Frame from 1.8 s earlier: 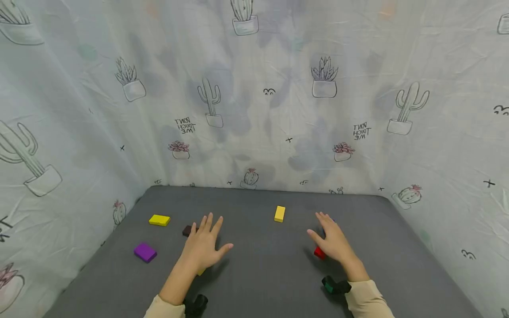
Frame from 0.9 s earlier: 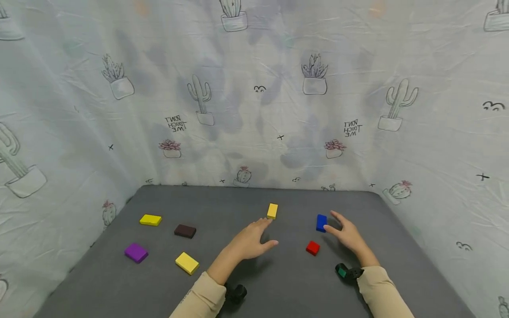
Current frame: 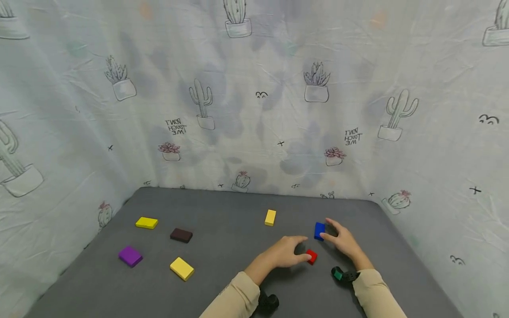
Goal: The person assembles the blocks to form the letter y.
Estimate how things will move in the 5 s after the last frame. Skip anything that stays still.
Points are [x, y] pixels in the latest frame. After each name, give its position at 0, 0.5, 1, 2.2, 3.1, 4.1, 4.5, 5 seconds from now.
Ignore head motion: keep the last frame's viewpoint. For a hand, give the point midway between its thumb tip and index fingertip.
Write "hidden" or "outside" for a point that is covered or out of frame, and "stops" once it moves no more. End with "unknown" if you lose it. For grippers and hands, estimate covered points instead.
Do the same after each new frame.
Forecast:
small red block: [312, 257] [312, 257] [312, 257] [311, 255] [308, 250] [305, 246] [297, 247] [282, 244]
blue block: [320, 231] [320, 231] [320, 231] [320, 230] [322, 226] [318, 225] [310, 224] [297, 225]
left hand: [309, 249] [310, 254] [312, 254] [311, 258] [310, 252] [305, 248] [298, 249] [282, 245]
right hand: [323, 227] [321, 226] [319, 225] [317, 230] [320, 226] [315, 225] [307, 225] [294, 224]

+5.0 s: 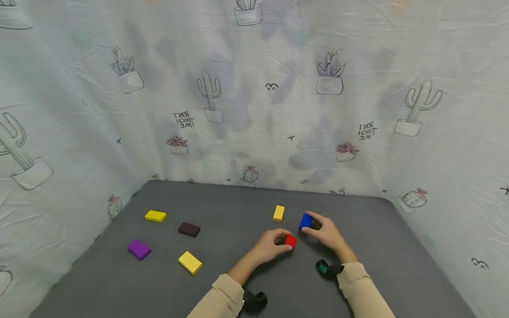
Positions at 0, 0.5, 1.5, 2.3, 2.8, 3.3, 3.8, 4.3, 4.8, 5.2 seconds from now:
small red block: [291, 241] [280, 239] [269, 240] [268, 241] [269, 240] [268, 240] [269, 238] stops
blue block: [306, 222] [294, 221] [279, 222] [275, 224] stops
left hand: [291, 243] [279, 241] [269, 240] [268, 240] [268, 240] [268, 239] [269, 237] [270, 235] [269, 236] [265, 233]
right hand: [303, 222] [290, 222] [275, 221] [272, 224] [271, 225] [271, 225] [272, 221] unknown

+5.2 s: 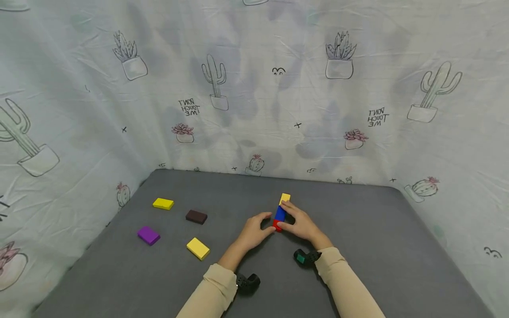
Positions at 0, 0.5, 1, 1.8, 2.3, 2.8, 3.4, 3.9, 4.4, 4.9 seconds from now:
pale yellow block: [198, 248] [198, 248] [198, 248] [198, 248] [198, 248] [199, 247] [198, 246] [196, 242] [201, 242] [206, 236]
left hand: [272, 222] [267, 221] [243, 224] [200, 232] [195, 243] [196, 248] [194, 247] [193, 242] [197, 243] [202, 237]

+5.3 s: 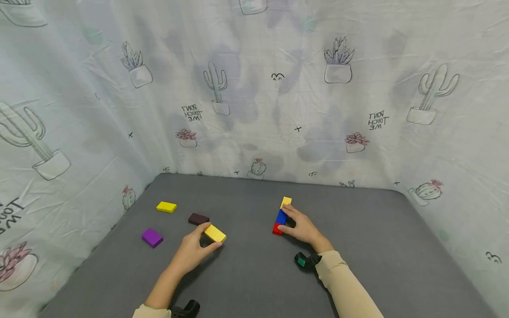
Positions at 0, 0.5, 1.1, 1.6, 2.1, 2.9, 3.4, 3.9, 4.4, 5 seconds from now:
pale yellow block: [215, 234] [232, 227] [252, 218] [258, 216] [262, 217] [264, 219] stops
left hand: [212, 234] [229, 228] [248, 219] [256, 217] [259, 216] [262, 220] [262, 221] [261, 223] [260, 222] [254, 219]

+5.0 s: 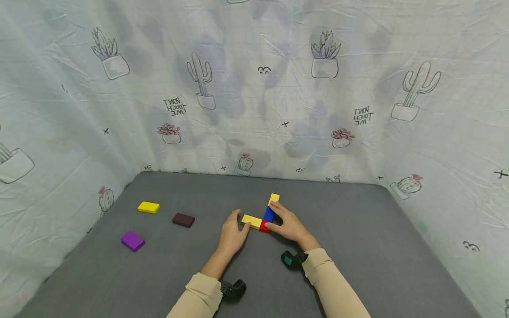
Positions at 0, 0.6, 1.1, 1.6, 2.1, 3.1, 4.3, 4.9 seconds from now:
left hand: [242, 217] [233, 213] [208, 213] [167, 219] [108, 231] [126, 237] [127, 241] [132, 237]

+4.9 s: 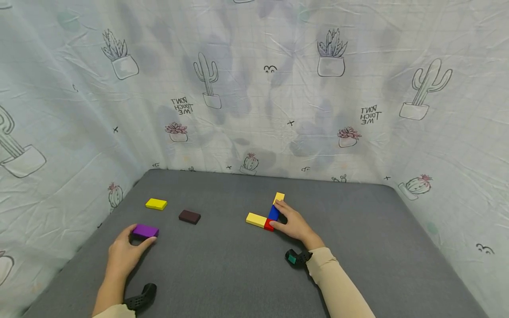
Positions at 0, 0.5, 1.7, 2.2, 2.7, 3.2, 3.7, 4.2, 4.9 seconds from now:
purple block: [146, 231] [162, 226] [209, 206] [228, 206] [234, 207] [238, 211] stops
left hand: [140, 233] [156, 228] [205, 207] [225, 207] [230, 209] [234, 211] stops

